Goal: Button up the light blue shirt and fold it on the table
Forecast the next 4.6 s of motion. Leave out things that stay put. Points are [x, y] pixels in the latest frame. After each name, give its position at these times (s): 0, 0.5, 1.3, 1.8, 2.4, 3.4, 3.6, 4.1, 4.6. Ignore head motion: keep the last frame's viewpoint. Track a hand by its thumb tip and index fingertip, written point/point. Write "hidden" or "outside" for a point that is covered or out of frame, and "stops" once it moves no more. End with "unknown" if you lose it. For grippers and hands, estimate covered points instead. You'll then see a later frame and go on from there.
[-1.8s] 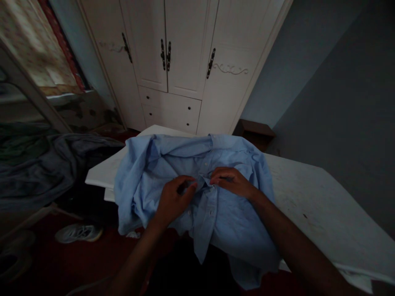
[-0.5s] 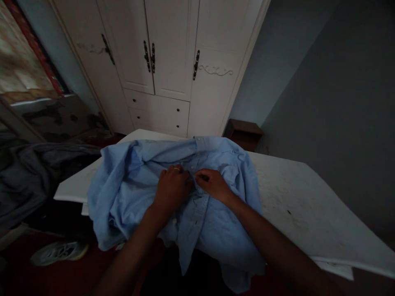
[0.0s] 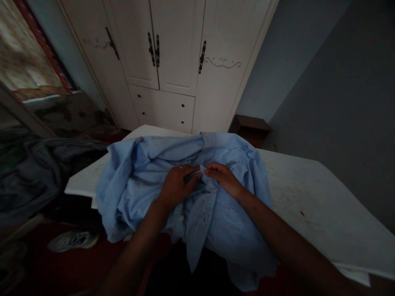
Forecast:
left hand: [200, 175]/[202, 171] [197, 175]/[199, 176] [196, 173]/[199, 178] [204, 178]/[200, 176] [199, 176]/[200, 181] [198, 178]/[198, 185] [199, 178]/[198, 185] [205, 182]/[206, 186] [203, 176]/[199, 188]
right hand: [204, 171]/[204, 174] [200, 176]/[201, 179] [201, 179]/[203, 180] [202, 174]/[201, 179] [200, 173]/[200, 175] [200, 172]/[200, 176] [200, 172]/[200, 176] [207, 164]/[207, 167] [224, 164]/[225, 167]

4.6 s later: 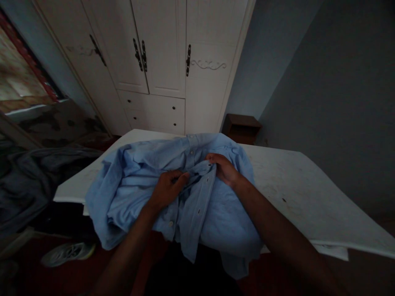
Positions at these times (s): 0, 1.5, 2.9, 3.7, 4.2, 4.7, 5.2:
left hand: [189, 173]/[187, 185] [192, 171]/[195, 174] [193, 174]/[195, 176] [196, 177]/[193, 176] [192, 175]/[193, 180] [191, 175]/[192, 181] [195, 175]/[193, 178]
right hand: [209, 160]/[210, 163] [199, 171]/[197, 174] [197, 172]/[196, 174] [195, 172]/[194, 177] [195, 175]/[191, 175] [195, 175]/[190, 175] [194, 172]/[193, 178]

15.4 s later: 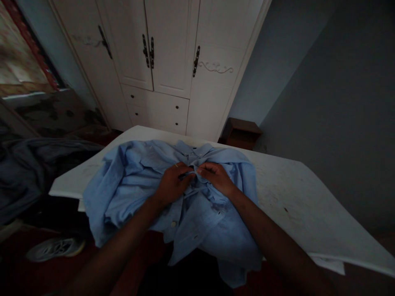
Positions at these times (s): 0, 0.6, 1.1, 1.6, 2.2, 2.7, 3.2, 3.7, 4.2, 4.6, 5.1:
left hand: [195, 174]/[196, 174] [193, 173]/[193, 174] [193, 173]/[193, 174] [192, 173]/[193, 173] [188, 165]/[188, 165] [192, 171]/[192, 165] [186, 173]/[192, 165] [187, 173]/[193, 162] [201, 159]/[200, 155] [203, 159]/[204, 157] [199, 154]/[201, 155]
right hand: [197, 170]/[197, 175] [197, 170]/[196, 173] [197, 172]/[195, 173] [195, 169]/[195, 170] [212, 159]/[211, 161] [213, 166]/[216, 170] [187, 163]/[195, 169] [195, 162]/[196, 164] [204, 155]/[205, 157] [207, 156]/[207, 156] [204, 153]/[205, 156]

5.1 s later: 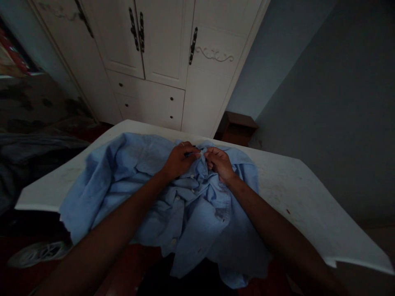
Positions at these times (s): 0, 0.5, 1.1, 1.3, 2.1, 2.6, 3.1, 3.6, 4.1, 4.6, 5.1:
left hand: [199, 155]/[202, 155] [197, 155]/[198, 157] [198, 155]/[199, 156] [198, 156]/[199, 157] [197, 155]/[198, 155] [193, 159]/[197, 159] [196, 155]/[197, 158] [196, 149]/[192, 150] [193, 155]/[188, 163] [196, 164]/[196, 155] [195, 163]/[195, 157]
right hand: [205, 154]/[206, 156] [203, 155]/[203, 157] [201, 158]/[198, 153] [203, 157]/[197, 154] [203, 158]/[198, 156] [203, 159]/[197, 159] [201, 158]/[198, 158] [199, 162]/[196, 165] [212, 154]/[213, 153] [204, 160]/[202, 162] [206, 164]/[196, 162]

